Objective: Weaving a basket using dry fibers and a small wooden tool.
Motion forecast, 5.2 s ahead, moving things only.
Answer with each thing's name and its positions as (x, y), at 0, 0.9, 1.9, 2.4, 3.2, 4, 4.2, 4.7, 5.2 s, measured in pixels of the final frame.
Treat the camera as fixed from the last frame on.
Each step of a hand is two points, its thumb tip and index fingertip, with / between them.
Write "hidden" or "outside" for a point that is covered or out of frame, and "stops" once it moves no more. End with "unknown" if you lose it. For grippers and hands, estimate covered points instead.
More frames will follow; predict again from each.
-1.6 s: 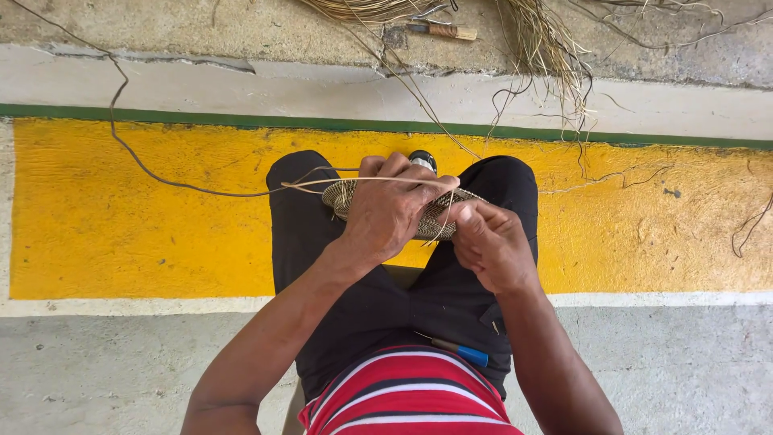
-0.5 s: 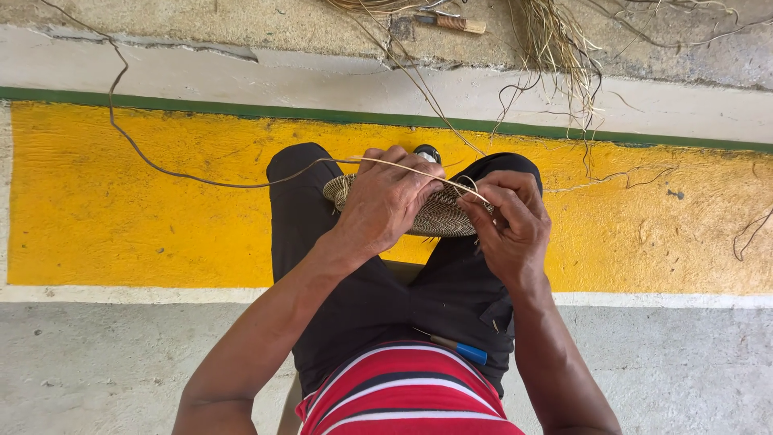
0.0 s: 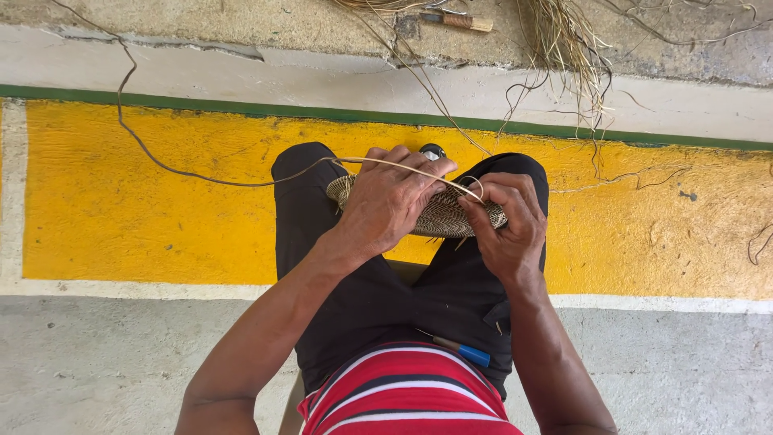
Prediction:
round woven basket: (415, 207) (430, 204) (420, 207) (424, 204) (420, 200) (418, 201) (418, 201) (422, 201) (439, 204)
pale dry fiber strand: (405, 167) (492, 185) (463, 136) (463, 77) (592, 117) (544, 118) (516, 68) (518, 99) (446, 78)
left hand: (439, 191)/(450, 160) (408, 150)/(404, 141) (441, 192)/(445, 179) (445, 196)/(450, 179) (448, 187)/(464, 170) (449, 184)/(464, 168) (449, 184)/(464, 166) (443, 192)/(467, 169) (438, 200)/(469, 177)
right hand: (461, 200)/(474, 195) (466, 194)/(480, 192) (478, 150)/(468, 150) (461, 169)/(460, 173) (479, 205)/(486, 194) (471, 189)/(479, 188) (465, 184)/(473, 185) (472, 198)/(477, 165) (461, 185)/(445, 176)

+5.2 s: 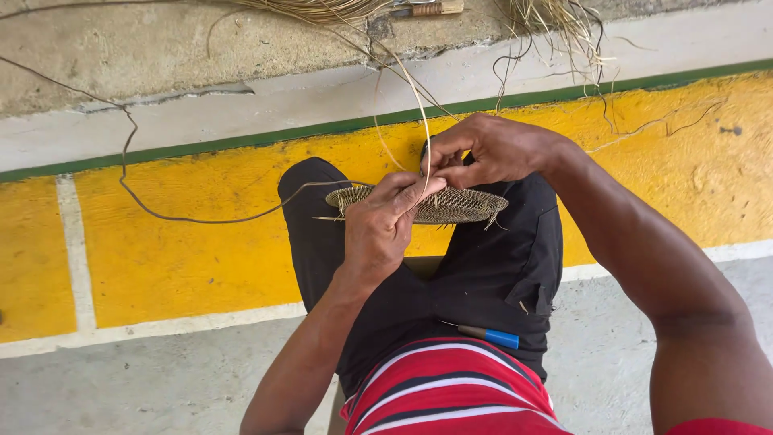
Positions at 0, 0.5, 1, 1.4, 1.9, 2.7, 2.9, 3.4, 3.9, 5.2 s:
pale dry fiber strand: (408, 79) (424, 106) (437, 73) (431, 54) (422, 68) (454, 78) (526, 94) (450, 110) (436, 101) (465, 127)
left hand: (418, 200)/(440, 173) (422, 191)/(430, 163) (421, 194)/(435, 173) (421, 195)/(436, 171) (422, 198)/(438, 176) (426, 193)/(427, 184) (436, 199)/(439, 193) (424, 187)/(424, 173) (415, 179)/(420, 160) (431, 180)/(429, 158)
right hand: (443, 181)/(426, 174) (448, 191)/(453, 174) (438, 196)/(445, 192) (441, 195)/(446, 188) (445, 172)/(433, 165) (448, 141)/(447, 154) (521, 59)/(520, 73) (451, 182)/(444, 172) (444, 181)/(439, 163) (438, 177)/(436, 159)

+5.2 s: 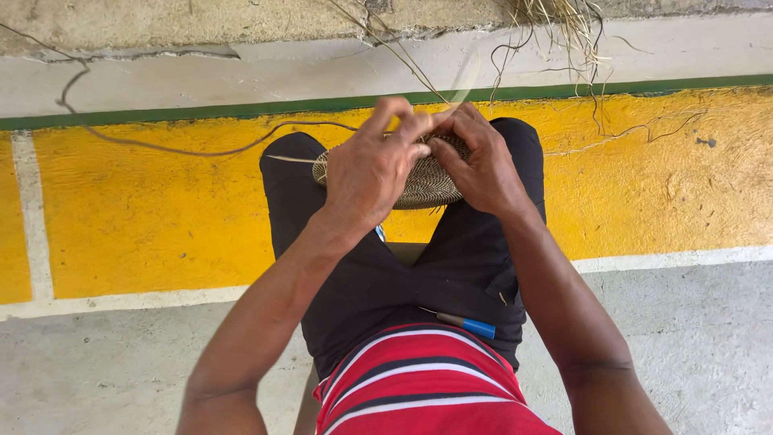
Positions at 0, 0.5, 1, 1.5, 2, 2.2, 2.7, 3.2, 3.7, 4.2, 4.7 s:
round woven basket: (411, 173) (399, 171) (399, 171) (401, 176) (410, 170) (410, 170) (410, 170) (410, 170) (411, 149) (405, 163) (409, 161)
pale dry fiber strand: (461, 91) (373, 54) (364, 48) (574, 128) (561, 125) (526, 106) (496, 109) (552, 154) (469, 217) (380, 301) (433, 159)
blue-handled awl: (469, 324) (469, 324) (469, 324) (469, 324) (469, 324) (469, 324) (469, 324) (469, 324) (469, 324) (440, 311) (457, 181)
left hand: (424, 146)/(422, 122) (370, 104)/(399, 106) (367, 84)/(410, 86) (407, 143)/(405, 137) (436, 163)/(427, 135) (435, 172)/(429, 162) (214, 23)/(215, 20) outside (382, 138)/(383, 118) (406, 133)/(407, 127) (417, 140)/(423, 133)
right hand: (431, 145)/(430, 125) (436, 160)/(431, 144) (421, 219)/(411, 212) (430, 162)/(437, 154) (457, 165)/(453, 154) (462, 169)/(461, 158) (567, 144)/(560, 139) (585, 154)/(575, 149) (497, 256)/(485, 253) (453, 318)/(443, 316) (465, 188)/(463, 186)

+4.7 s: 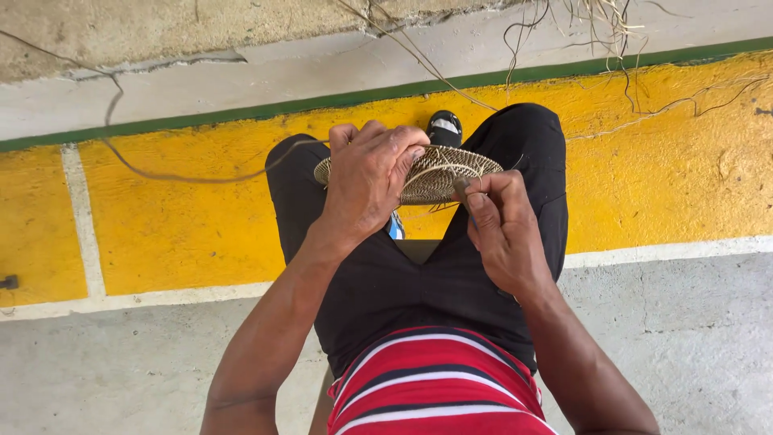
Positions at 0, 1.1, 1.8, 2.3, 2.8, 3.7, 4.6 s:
round woven basket: (411, 175) (413, 178) (404, 186) (409, 179) (409, 182) (400, 188) (388, 191)
pale dry fiber strand: (441, 167) (427, 267) (615, 175) (556, 126) (540, 142) (531, 170) (523, 182)
blue-handled awl: (464, 191) (458, 228) (473, 331) stops
left hand: (422, 149)/(427, 141) (427, 149)/(427, 142) (420, 151)/(419, 142) (423, 159)/(423, 150) (424, 170)/(418, 160) (431, 175)/(434, 159) (429, 172)/(427, 159)
right hand: (475, 196)/(474, 193) (470, 251)/(472, 244) (590, 171)/(619, 167) (437, 177)/(445, 168) (441, 182)/(446, 174) (440, 110)/(450, 90) (660, 198)/(644, 179)

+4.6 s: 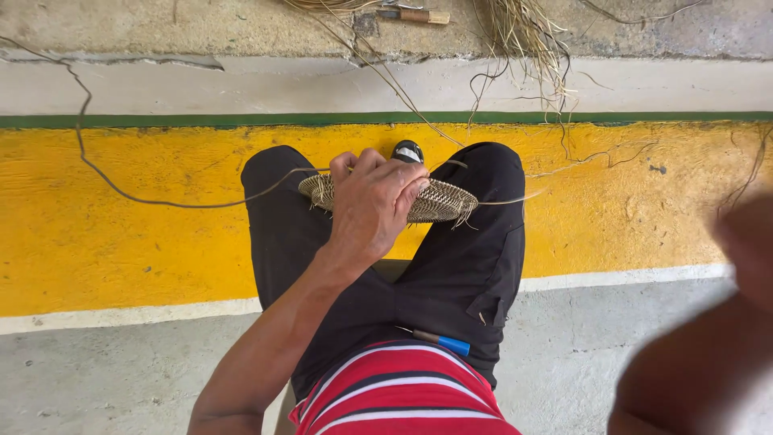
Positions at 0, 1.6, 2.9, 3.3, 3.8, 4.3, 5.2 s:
round woven basket: (391, 198) (396, 196) (393, 201) (404, 199) (407, 198) (405, 199) (428, 196)
pale dry fiber strand: (507, 201) (454, 221) (595, 164) (543, 253) (584, 243) (533, 303) (433, 132)
left hand: (426, 185)/(424, 172) (430, 193)/(431, 175) (426, 192)/(430, 160) (415, 185)/(436, 156) (410, 187)/(431, 151) (418, 193)/(438, 177) (429, 188)/(444, 171)
right hand: (620, 221)/(608, 204) outside (438, 198)/(446, 195) (440, 179)/(447, 158) (462, 121)/(454, 113) (432, 165)/(418, 158) outside/(463, 11)

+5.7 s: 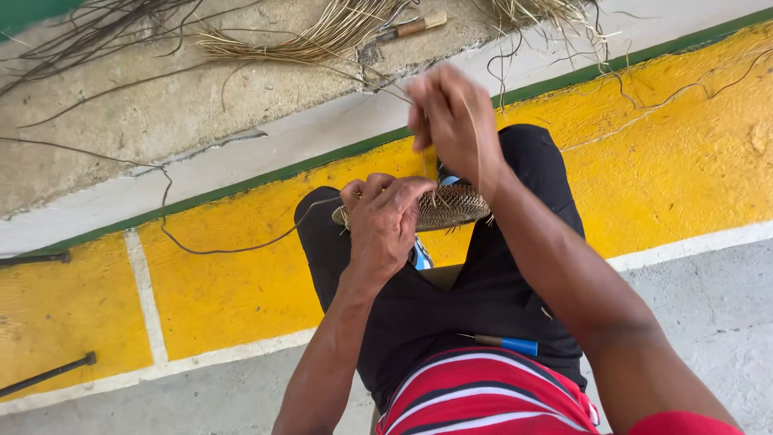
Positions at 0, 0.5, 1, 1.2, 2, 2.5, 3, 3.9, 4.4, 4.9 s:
round woven basket: (418, 208) (422, 213) (413, 214) (407, 214) (404, 214) (403, 215) (403, 216) (405, 216) (404, 217) (408, 208)
pale dry fiber strand: (475, 133) (461, 96) (424, 148) (423, 138) (420, 103) (522, 129) (564, 159) (511, 166) (466, 232) (472, 248)
left hand: (420, 200)/(430, 185) (418, 194)/(432, 182) (420, 191)/(427, 179) (425, 196)/(428, 185) (410, 202)/(420, 175) (410, 201)/(419, 174) (412, 200)/(420, 171) (410, 209)/(421, 180) stops
right hand: (417, 84)/(411, 101) (384, 28)/(377, 38) (533, 62)/(526, 41) (450, 191)/(443, 182) (438, 203)/(443, 198) (435, 195)/(441, 193) (429, 203)/(427, 195) (489, 20)/(485, 29) (429, 177)/(421, 169) (420, 143)/(412, 145)

